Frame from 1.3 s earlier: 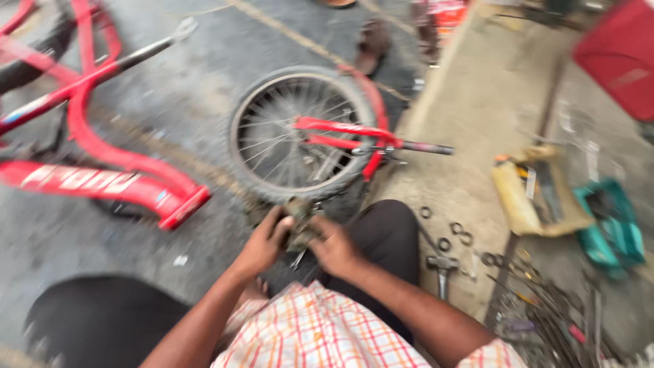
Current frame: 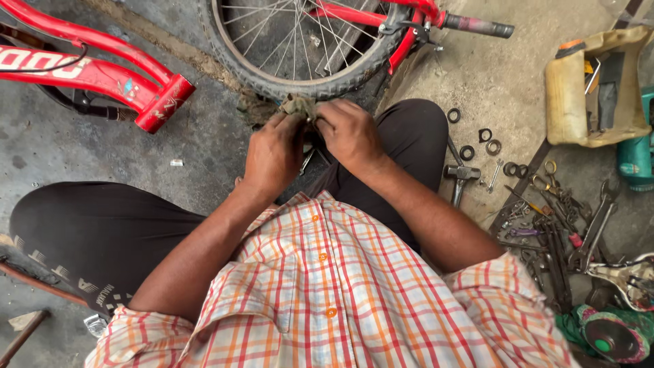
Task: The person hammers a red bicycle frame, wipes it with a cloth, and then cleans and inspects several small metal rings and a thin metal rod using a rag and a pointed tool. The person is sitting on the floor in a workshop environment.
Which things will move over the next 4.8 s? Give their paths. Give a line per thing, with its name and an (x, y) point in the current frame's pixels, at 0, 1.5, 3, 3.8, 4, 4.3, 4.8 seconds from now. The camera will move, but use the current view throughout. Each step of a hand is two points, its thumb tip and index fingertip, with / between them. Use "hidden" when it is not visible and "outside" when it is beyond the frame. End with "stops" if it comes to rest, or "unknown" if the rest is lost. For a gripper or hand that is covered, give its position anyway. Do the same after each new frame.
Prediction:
dirty olive-green rag: (298, 107) (302, 105) (324, 154) stops
thin hooked metal rod: hidden hidden (458, 257) (492, 137) (406, 103) (341, 101) (447, 87)
left hand: (302, 134)/(303, 126) (304, 133)/(298, 127) (313, 136)/(310, 129) (273, 137)/(267, 134) (281, 121)/(275, 117) (275, 109)/(271, 104) unknown
right hand: (321, 122)/(321, 113) (315, 130)/(311, 113) (468, 213)/(477, 227) (465, 131)/(468, 133) (391, 109)/(395, 108) (311, 130)/(319, 122) (396, 102)/(401, 94)

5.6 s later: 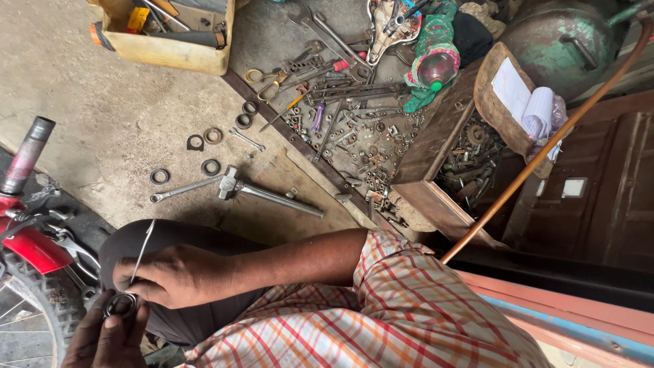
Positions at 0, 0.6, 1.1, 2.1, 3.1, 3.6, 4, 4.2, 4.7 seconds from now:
dark metal bearing cup ring: (121, 306) (130, 306) (139, 308) (135, 306) (124, 313) (131, 317) (161, 300) (147, 304) (155, 300)
thin hooked metal rod: (143, 248) (131, 258) (134, 263) (130, 254) (152, 245) (145, 254) (170, 250) (180, 254) (181, 261)
left hand: (107, 320)/(108, 300) (118, 316)/(119, 298) (126, 320)/(127, 302) (128, 317)/(126, 300) (126, 325)/(119, 309) (128, 326)/(127, 305) (156, 315)/(149, 286) (150, 318)/(145, 284) (151, 320)/(145, 284)
right hand: (133, 295)/(126, 283) (136, 302)/(129, 294) (139, 307)/(131, 298) (146, 302)/(138, 290) (133, 310)/(138, 301) (137, 317)/(137, 308) (155, 293)/(157, 290) (158, 291)/(157, 289) (153, 286)/(152, 285)

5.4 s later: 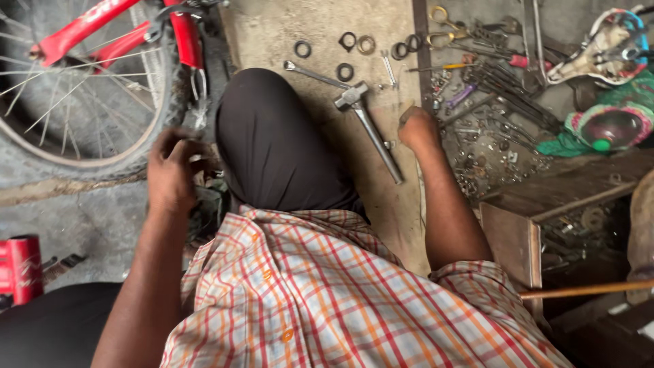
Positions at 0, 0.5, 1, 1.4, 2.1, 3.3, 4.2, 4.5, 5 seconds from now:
dirty olive-green rag: (207, 210) (207, 210) (207, 210) (207, 210) (207, 210) (207, 210) (122, 190) (50, 168) (118, 202)
dark metal bearing cup ring: hidden hidden (254, 55) (280, 38) (315, 15) (223, 67) hidden hidden hidden
thin hooked metal rod: (420, 179) hidden hidden hidden (397, 103) stops
left hand: (198, 144)/(199, 140) (212, 173)/(200, 174) (262, 61)/(260, 54) (297, 48)/(288, 37) outside/(293, 13) (235, 75)/(228, 72) (149, 165)/(150, 165) (164, 169)/(157, 168) (185, 177)/(176, 172)
right hand: (405, 122)/(405, 119) (351, 76)/(356, 72) (383, 59)/(385, 55) (391, 57)/(391, 47) (316, 25)/outside (317, 94)/(314, 82) (185, 154)/(176, 124) (173, 171)/(157, 135) (178, 149)/(185, 133)

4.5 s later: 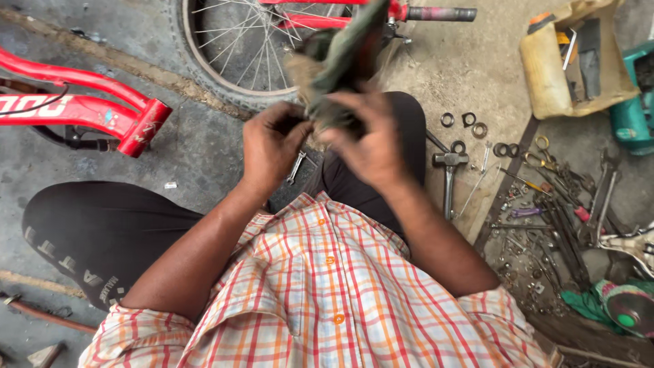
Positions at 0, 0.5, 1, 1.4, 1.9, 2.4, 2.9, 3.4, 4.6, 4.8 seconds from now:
dirty olive-green rag: (337, 72) (311, 124) (319, 126) (337, 120) (334, 125) (355, 127) (471, 140) (468, 141) (481, 149) (470, 145)
left hand: (309, 123)/(303, 119) (325, 139)/(321, 131) (327, 145)/(325, 137) (334, 159)/(338, 146) (332, 168)/(346, 148) (321, 154)/(325, 145) (317, 112)/(322, 101) (327, 111)/(330, 100) (363, 130)/(375, 111) (357, 129)/(367, 121)
right hand: (330, 128)/(343, 96) (334, 115)/(334, 107) (325, 130)/(334, 109) (366, 105)/(368, 90) (357, 123)/(357, 112) (327, 133)/(338, 118) (392, 119)/(402, 109) (366, 136)/(389, 109) (378, 148)/(389, 118) (376, 132)/(387, 116)

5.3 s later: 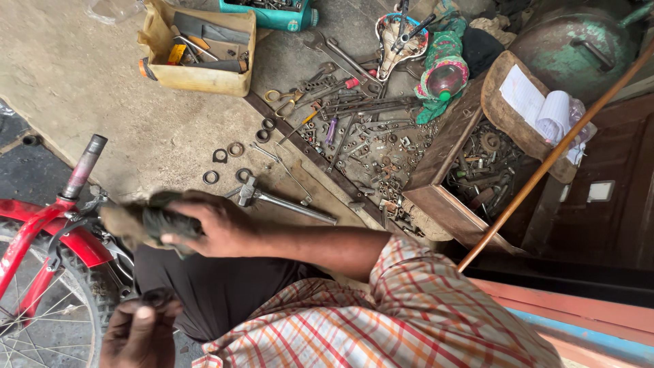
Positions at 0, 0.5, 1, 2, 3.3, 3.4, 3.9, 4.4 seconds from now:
dirty olive-green rag: (151, 223) (139, 292) (132, 259) (152, 285) (183, 296) (183, 287) (150, 290) (193, 282)
dark metal bearing cup ring: (156, 300) (141, 305) (124, 310) hidden hidden hidden hidden (140, 303)
left hand: (141, 307)/(146, 306) (150, 303)/(146, 284) (105, 307)/(119, 292) (177, 314)/(155, 298) (162, 312)/(148, 300) (168, 309)/(150, 299) (156, 309)/(158, 293) (142, 310)/(138, 296)
right hand: (168, 241)/(164, 213) (178, 299)/(159, 289) (175, 285)/(163, 269) (188, 307)/(165, 316) (174, 294)/(164, 280) (171, 268)/(164, 257) (182, 315)/(170, 312) (176, 283)/(168, 265)

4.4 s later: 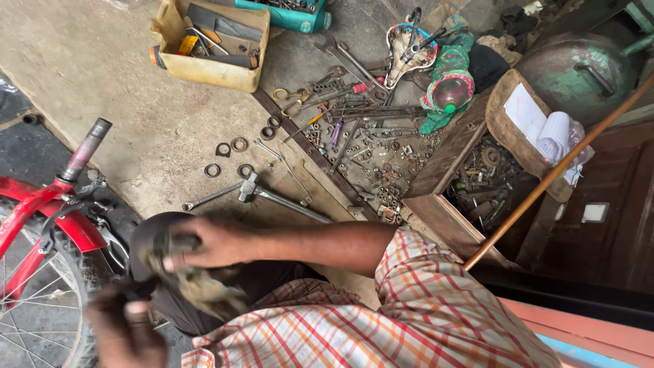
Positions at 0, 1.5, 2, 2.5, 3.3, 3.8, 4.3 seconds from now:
dirty olive-green rag: (189, 274) (144, 277) (143, 299) (138, 284) (126, 311) (121, 274) (129, 317)
dark metal bearing cup ring: (135, 292) (155, 290) (162, 298) (168, 307) (144, 320) (128, 330) hidden
left hand: (137, 300)/(134, 285) (137, 300)/(148, 285) (164, 297)/(165, 284) (178, 308)/(161, 294) (161, 329)/(161, 307) (133, 333)/(120, 316) (145, 326)/(169, 320)
right hand: (172, 275)/(164, 255) (156, 275)/(142, 259) (152, 294)/(137, 283) (143, 279)/(140, 257) (151, 333)/(138, 303) (128, 282)/(133, 249) (151, 318)/(122, 306)

